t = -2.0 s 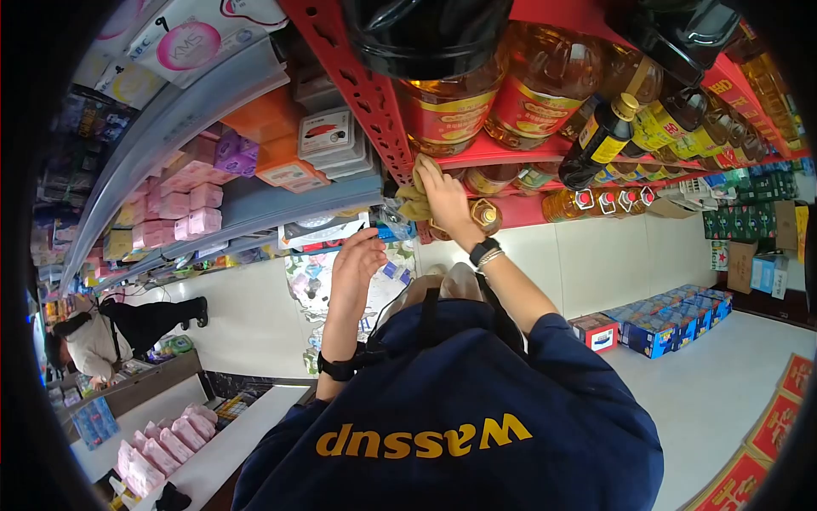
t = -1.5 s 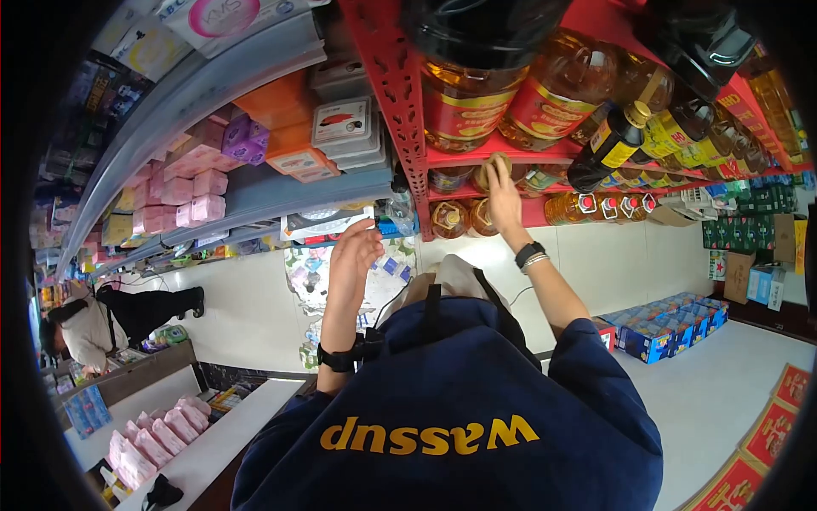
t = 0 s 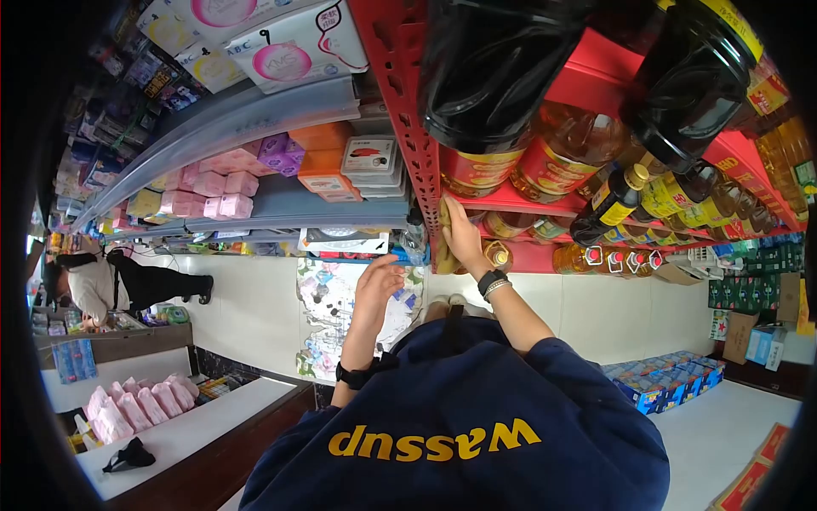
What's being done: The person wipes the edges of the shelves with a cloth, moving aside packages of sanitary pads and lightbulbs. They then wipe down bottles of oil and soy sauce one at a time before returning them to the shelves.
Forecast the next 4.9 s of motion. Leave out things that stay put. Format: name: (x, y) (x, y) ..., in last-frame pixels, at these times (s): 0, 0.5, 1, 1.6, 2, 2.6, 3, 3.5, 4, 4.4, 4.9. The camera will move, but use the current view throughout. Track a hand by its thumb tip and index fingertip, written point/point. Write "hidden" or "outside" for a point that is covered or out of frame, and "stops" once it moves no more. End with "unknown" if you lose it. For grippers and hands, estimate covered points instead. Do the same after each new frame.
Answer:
olive-yellow cleaning cloth: (446, 230) (455, 240) (455, 218) (514, 220) (491, 218) (543, 221) (564, 224) (570, 289) (666, 292) (629, 265) (587, 215)
small soy sauce bottle with yellow label and gold cap: (610, 204) (610, 204) (610, 204) (610, 204) (610, 204) (610, 204) (610, 204) (610, 204) (610, 199) (601, 209) (592, 198)
left hand: (386, 266)/(394, 258) (409, 262)/(418, 252) (418, 269)/(425, 260) (437, 266)/(445, 258) (424, 269)/(433, 263) (429, 261)/(439, 255) (403, 264)/(414, 258) (483, 264)/(483, 247) (614, 231)/(594, 193) (600, 241)/(581, 202) (585, 232)/(568, 193)
right hand: (449, 226)/(450, 194) (461, 224)/(455, 201) (449, 229)/(446, 204) (523, 234)/(519, 211) (486, 225)/(490, 205) (547, 231)/(548, 208) (565, 233)/(572, 210) (588, 279)/(596, 266) (699, 302)/(693, 283) (646, 250)/(637, 241) (579, 228)/(573, 211)

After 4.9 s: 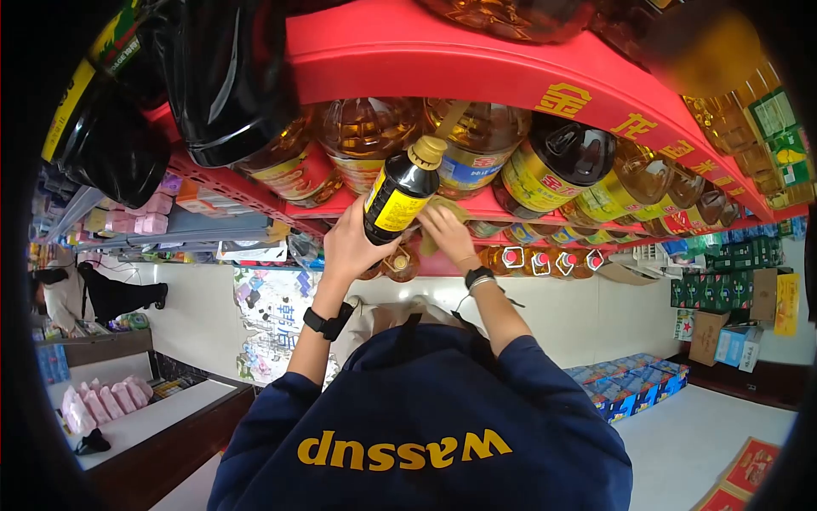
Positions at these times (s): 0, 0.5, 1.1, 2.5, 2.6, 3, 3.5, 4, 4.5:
olive-yellow cleaning cloth: (443, 215) (491, 213) hidden (464, 213) (468, 212) (479, 231) (467, 217) (475, 206) (486, 230)
small soy sauce bottle with yellow label and gold cap: (400, 195) (421, 190) (430, 196) stops
left hand: (395, 236)/(369, 193) (425, 227)/(393, 190) (418, 246)/(397, 217) (357, 307)/(362, 294) (362, 305)/(366, 293) (364, 306)/(369, 293) (367, 296)/(372, 283) (370, 285)/(376, 269) (370, 287)/(379, 274)
right hand: (435, 230)/(421, 212) (495, 230)/(488, 209) (511, 110)/(532, 85) (461, 223)/(479, 196) (469, 224)/(482, 196) (477, 235)/(486, 210) (461, 227)/(482, 200) (475, 214)/(487, 185) (489, 238)/(499, 209)

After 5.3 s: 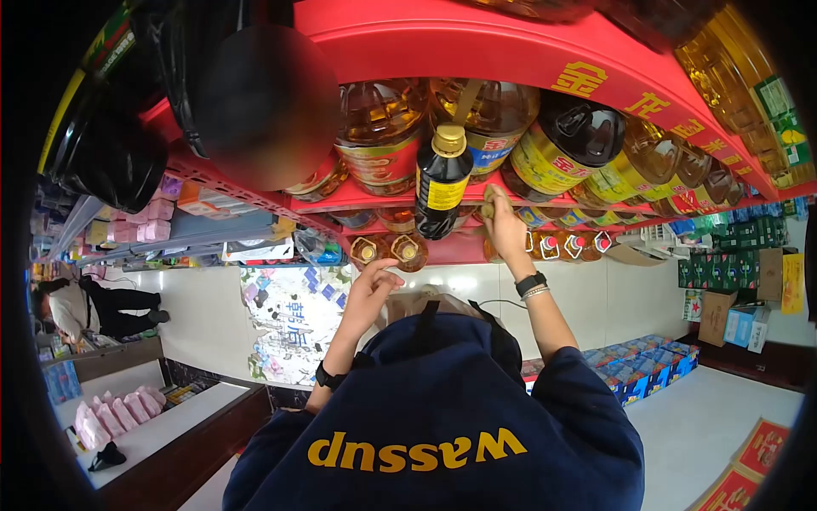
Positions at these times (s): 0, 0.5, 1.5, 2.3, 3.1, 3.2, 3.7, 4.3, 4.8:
olive-yellow cleaning cloth: (489, 206) (461, 223) (411, 264) (495, 232) (420, 229) (434, 233) (436, 245) (422, 243) (421, 239)
left hand: (390, 281)/(395, 262) (388, 292)/(397, 276) (386, 258)/(391, 252) (406, 279)/(408, 264) (384, 283)/(393, 271) (378, 283)/(387, 270) (377, 290)/(385, 279) (382, 296)/(392, 285) (389, 295)/(398, 283)
right hand: (487, 219)/(494, 197) (454, 229)/(461, 201) (442, 266)/(439, 240) (536, 221)/(510, 198) (427, 247)/(420, 239) (432, 251)/(429, 241) (438, 257)/(434, 251) (425, 260)/(422, 248) (425, 258)/(423, 246)

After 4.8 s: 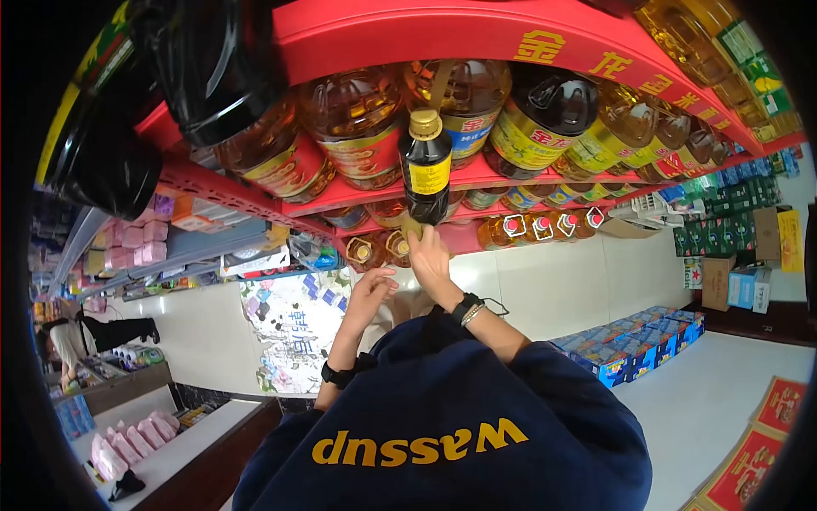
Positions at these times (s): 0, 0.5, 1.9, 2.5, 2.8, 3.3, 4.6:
olive-yellow cleaning cloth: (412, 227) (575, 134) (572, 114) (557, 143) (509, 187) (240, 177) (306, 214)
left hand: (386, 284)/(393, 272) (392, 259)/(399, 248) (383, 259)/(390, 253) (345, 300)/(333, 304) (313, 327)/(307, 329) (254, 349)/(259, 350) (247, 328)/(247, 324)
right hand: (418, 246)/(415, 234) (556, 142)/(577, 130) (600, 76)/(601, 77) (568, 139)/(585, 139) (520, 178)/(533, 163) (235, 140)/(245, 116) (304, 232)/(307, 218)

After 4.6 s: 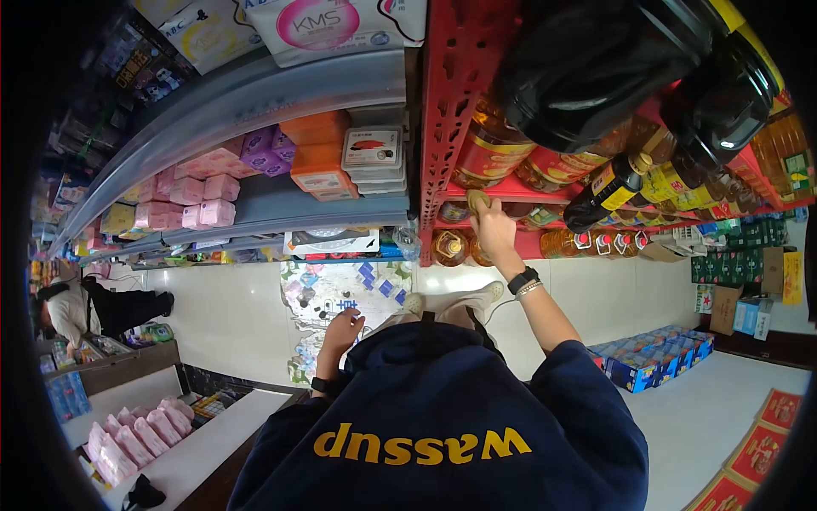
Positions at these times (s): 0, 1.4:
left hand: (363, 318)/(357, 314) (362, 269)/(362, 252)
right hand: (472, 220)/(479, 205) (454, 214)/(473, 196)

